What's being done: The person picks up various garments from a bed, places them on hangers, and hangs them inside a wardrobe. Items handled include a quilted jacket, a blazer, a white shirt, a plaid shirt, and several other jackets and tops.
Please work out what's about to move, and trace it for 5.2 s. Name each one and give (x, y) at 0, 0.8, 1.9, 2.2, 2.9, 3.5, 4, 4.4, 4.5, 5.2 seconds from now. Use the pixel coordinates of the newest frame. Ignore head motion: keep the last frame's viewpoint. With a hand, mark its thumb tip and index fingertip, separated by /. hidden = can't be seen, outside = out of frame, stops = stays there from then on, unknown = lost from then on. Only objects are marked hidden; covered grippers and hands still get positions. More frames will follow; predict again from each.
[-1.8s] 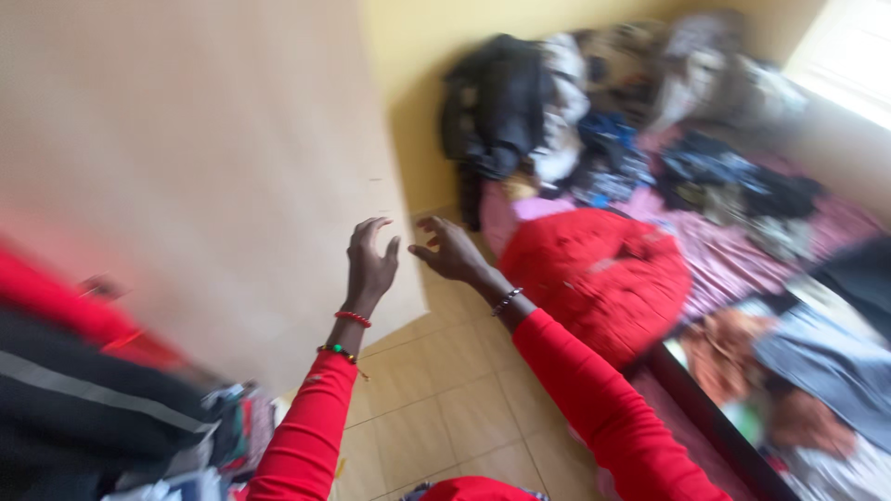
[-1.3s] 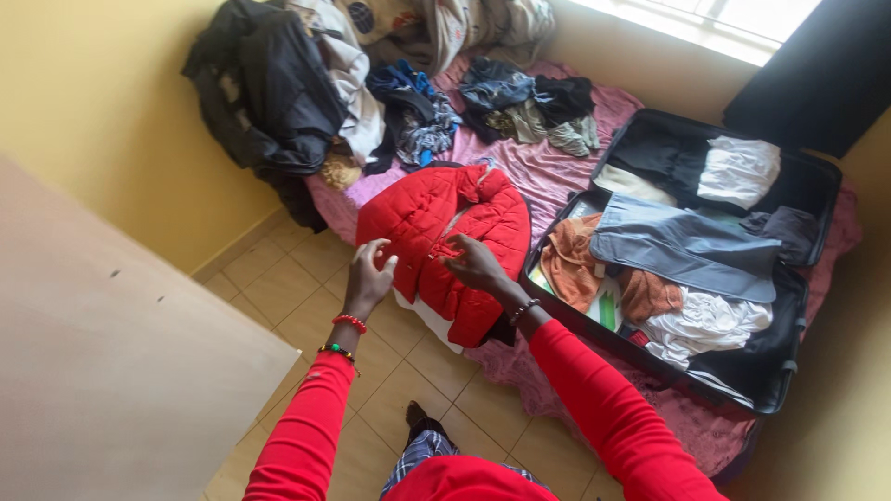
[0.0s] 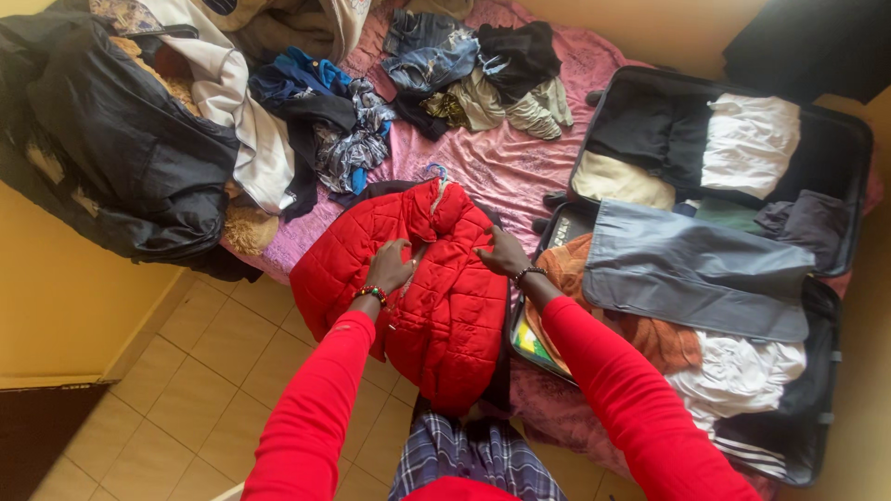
red quilted jacket on hanger: (418, 285) (427, 296) (426, 331) (408, 380) outside outside hidden hidden hidden hidden
left hand: (414, 261)/(406, 244) (409, 220)/(402, 204) (323, 290)/(319, 276) (265, 410)/(247, 402) outside unknown
right hand: (476, 250)/(489, 234) (477, 237)/(493, 220) (446, 268)/(445, 246) (399, 321)/(387, 298) outside unknown

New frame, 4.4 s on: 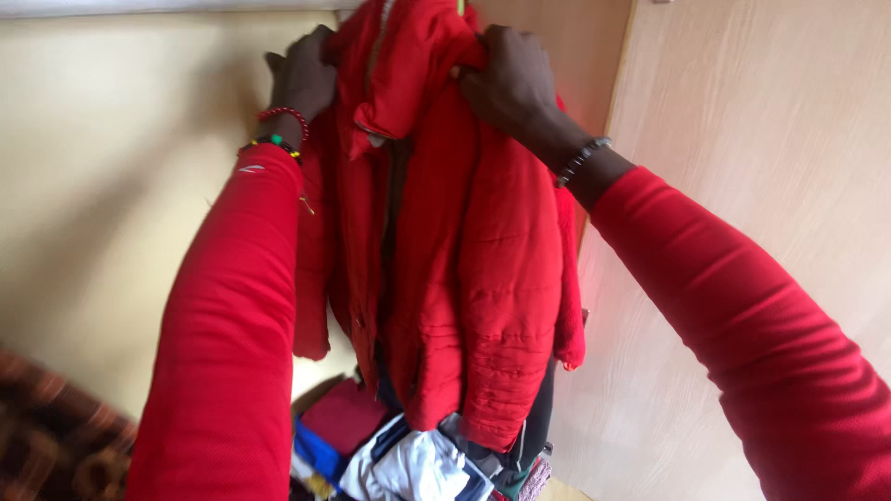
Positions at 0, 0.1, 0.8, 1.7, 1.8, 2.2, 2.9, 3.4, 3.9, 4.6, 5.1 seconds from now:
red quilted jacket on hanger: (432, 223) (433, 217) (452, 222) (463, 258) stops
left hand: (326, 67)/(330, 44) (324, 57)/(328, 35) (354, 71)/(354, 43) (769, 380)/(796, 363) (849, 460)/(882, 444) outside outside outside outside outside outside
right hand: (457, 70)/(485, 57) (443, 60)/(470, 42) (444, 99)/(473, 62) (811, 464)/(845, 437) outside outside outside outside outside outside outside

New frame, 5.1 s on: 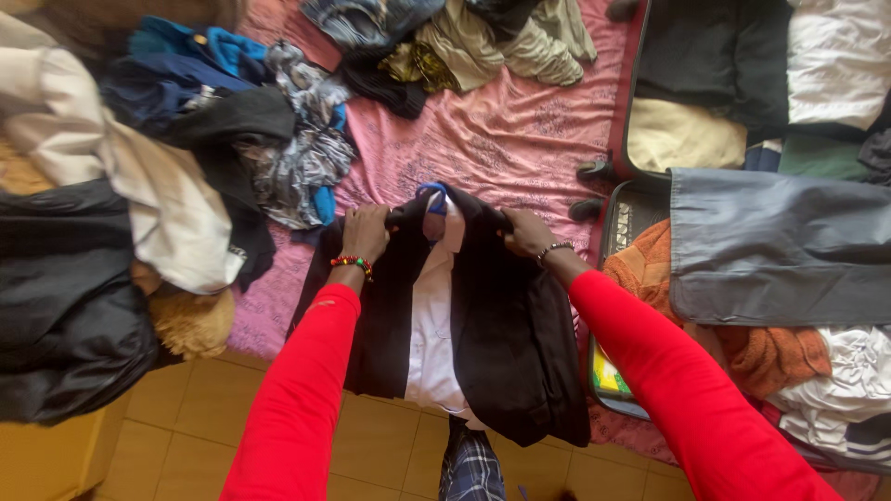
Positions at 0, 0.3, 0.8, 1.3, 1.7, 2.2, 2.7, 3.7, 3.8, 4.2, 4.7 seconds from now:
black blazer with white shirt on hanger: (445, 313) (450, 349) (459, 434) outside outside hidden hidden hidden hidden hidden hidden
left hand: (390, 224)/(387, 216) (375, 282)/(367, 274) outside outside unknown
right hand: (498, 234)/(499, 215) (503, 282)/(505, 254) (458, 421)/(468, 377) outside outside unknown

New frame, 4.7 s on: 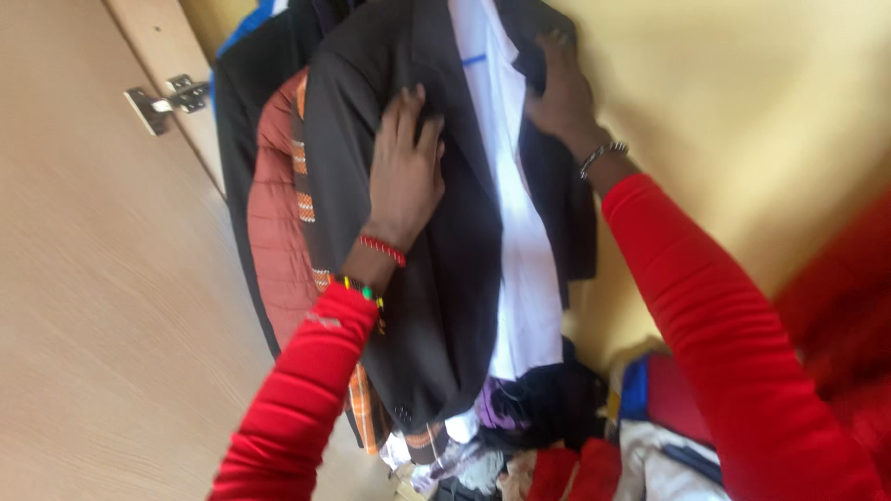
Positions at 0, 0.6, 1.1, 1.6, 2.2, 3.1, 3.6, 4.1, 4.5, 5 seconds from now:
red quilted jacket on hanger: (842, 320) (842, 320) (842, 320) (842, 320) (842, 320) hidden hidden (718, 355) (525, 281) (485, 266)
left hand: (438, 146)/(437, 117) (507, 397)/(501, 381) outside outside outside outside/(483, 497) (494, 493)/(488, 443) (453, 467)/(449, 422) (403, 440)/(398, 401) (393, 442)/(389, 405)
right hand: (528, 83)/(542, 38) (571, 401)/(584, 382) outside outside outside unknown

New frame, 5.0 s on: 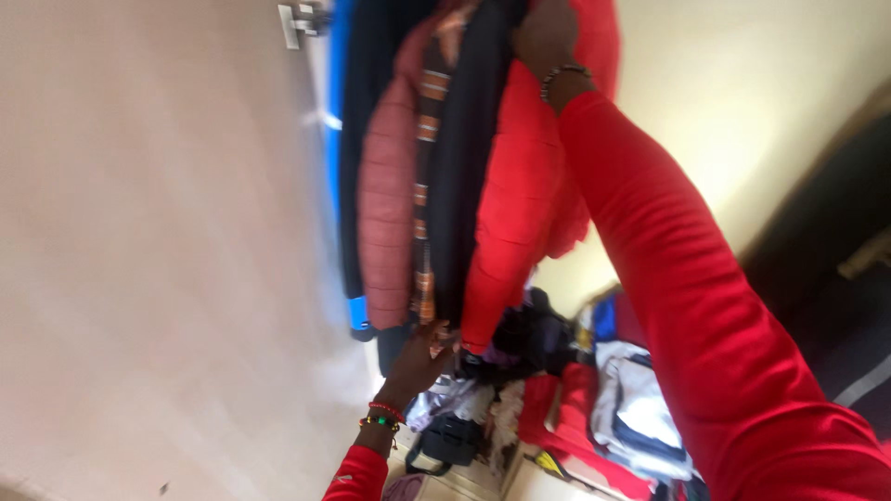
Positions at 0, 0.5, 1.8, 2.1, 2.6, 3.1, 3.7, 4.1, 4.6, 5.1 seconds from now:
red quilted jacket on hanger: (529, 188) (567, 184) stops
black jacket with white stripes: (828, 264) (828, 264) (868, 297) (847, 288) (751, 276) (573, 237) (568, 241) (616, 239) stops
left hand: (457, 347)/(447, 320) (522, 393)/(514, 362) (597, 398)/(591, 362) (561, 396)/(555, 362) (525, 397)/(515, 362) (479, 400)/(466, 367) (471, 405)/(460, 372) (532, 427)/(525, 393) (623, 438)/(618, 402) (633, 439)/(625, 401)
right hand: (524, 23)/(540, 14) (660, 104)/(714, 68) outside outside (800, 68)/(872, 21) (600, 27)/outside (568, 52)/(617, 17) (739, 107)/(771, 99) outside outside

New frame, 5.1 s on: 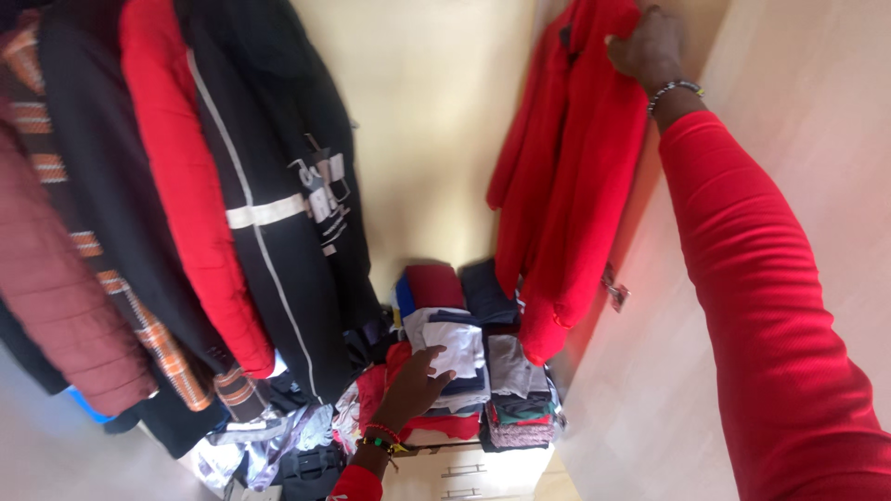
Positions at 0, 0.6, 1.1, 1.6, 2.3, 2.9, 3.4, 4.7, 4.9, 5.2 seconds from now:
red fleece top: (571, 174) (521, 202) (372, 233) (347, 245) (361, 277) stops
left hand: (453, 377)/(442, 350) (411, 412)/(399, 383) (368, 429)/(354, 402) (384, 428)/(371, 402) (482, 406)/(469, 377) (471, 421)/(456, 397) (433, 446)/(421, 421) (417, 495)/(404, 469) (414, 497)/(401, 474) (414, 500)/(402, 476)
right hand: (610, 40)/(646, 17) (519, 67)/(538, 56) (355, 61)/(364, 51) (330, 109)/(337, 95) (461, 346)/(463, 326) (515, 408)/(519, 391) (512, 440)/(515, 427) (486, 481)/(491, 463) (486, 483)/(490, 468) (483, 485)/(486, 469)

